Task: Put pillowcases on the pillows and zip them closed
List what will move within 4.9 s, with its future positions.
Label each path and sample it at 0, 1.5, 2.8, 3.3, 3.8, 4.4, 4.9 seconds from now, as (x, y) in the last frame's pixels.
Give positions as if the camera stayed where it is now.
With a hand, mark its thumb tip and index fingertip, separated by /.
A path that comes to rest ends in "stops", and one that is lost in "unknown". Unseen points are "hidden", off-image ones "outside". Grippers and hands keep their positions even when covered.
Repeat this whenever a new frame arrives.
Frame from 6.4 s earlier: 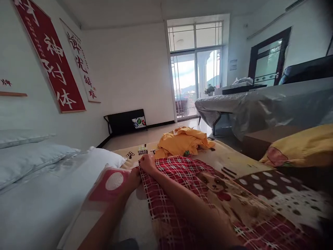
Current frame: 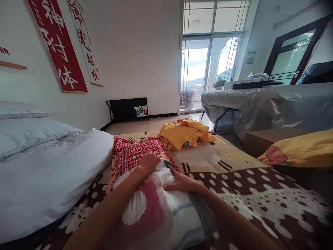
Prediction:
red plaid pillowcase: (138, 156) hidden (135, 154) (136, 157) (138, 159) (142, 157) (144, 152)
white pillow with pink and grey pattern: (153, 201) (152, 181) (148, 190) (146, 196) (145, 197) (149, 191) (151, 176)
right hand: (166, 191)/(166, 167) (146, 177)/(141, 169) (168, 182)/(169, 164) (146, 194)/(140, 183) (168, 185)/(164, 174) (132, 212)/(124, 202) (149, 174)/(143, 165)

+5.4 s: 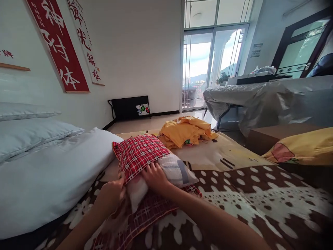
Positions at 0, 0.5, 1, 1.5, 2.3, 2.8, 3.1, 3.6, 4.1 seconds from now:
red plaid pillowcase: (140, 156) (139, 153) (137, 159) (140, 159) (143, 158) (138, 160) (139, 159) (136, 162) (139, 161)
white pillow with pink and grey pattern: (151, 177) (149, 184) (146, 196) (145, 197) (153, 184) (149, 185) (151, 187) (143, 195) (143, 199)
left hand: (121, 186)/(122, 188) (135, 167)/(141, 160) (167, 162)/(168, 164) (170, 177)/(169, 176) (123, 179)/(125, 184) (124, 186)/(127, 190) (131, 181)/(133, 182) (162, 158)/(164, 159) (166, 176)/(167, 176)
right hand: (147, 175)/(145, 174) (169, 186)/(171, 162) (148, 184)/(146, 178) (157, 186)/(156, 179) (138, 185)/(132, 177) (144, 195)/(138, 185) (174, 172)/(177, 164) (148, 193)/(145, 176) (146, 182)/(145, 177)

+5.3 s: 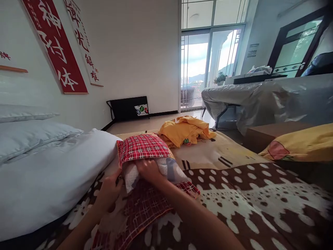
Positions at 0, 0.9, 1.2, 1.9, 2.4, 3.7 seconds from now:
red plaid pillowcase: (143, 153) (141, 153) (142, 160) (142, 171) (140, 167) (146, 173)
white pillow with pink and grey pattern: (151, 171) (146, 174) (148, 159) (148, 157) (148, 174) (145, 165)
left hand: (121, 179)/(125, 175) (140, 165)/(145, 161) (146, 163)/(144, 146) (140, 154)/(146, 150) (144, 176)/(150, 170) (125, 173)/(122, 179)
right hand: (140, 163)/(139, 163) (164, 162)/(160, 156) (155, 151)/(155, 149) (154, 185)/(152, 184) (160, 184)/(160, 184) (162, 166)/(164, 167)

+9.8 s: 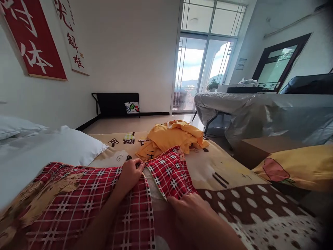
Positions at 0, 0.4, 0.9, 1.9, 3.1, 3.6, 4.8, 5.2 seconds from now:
red plaid pillowcase: (112, 205) (103, 213) (92, 219) outside outside outside outside outside
left hand: (144, 163)/(144, 169) (140, 170)/(140, 177) (136, 178)/(138, 189) (145, 184)/(159, 180) (159, 206)/(144, 202) (145, 190)/(141, 200) (155, 177)/(164, 183) (149, 164)/(146, 174)
right hand: (182, 213)/(175, 216) (163, 191)/(158, 193) (138, 184)/(142, 186) (148, 181)/(148, 184) (159, 179)/(161, 183) (156, 178)/(159, 181) (159, 179)/(145, 175) (157, 190)/(150, 192)

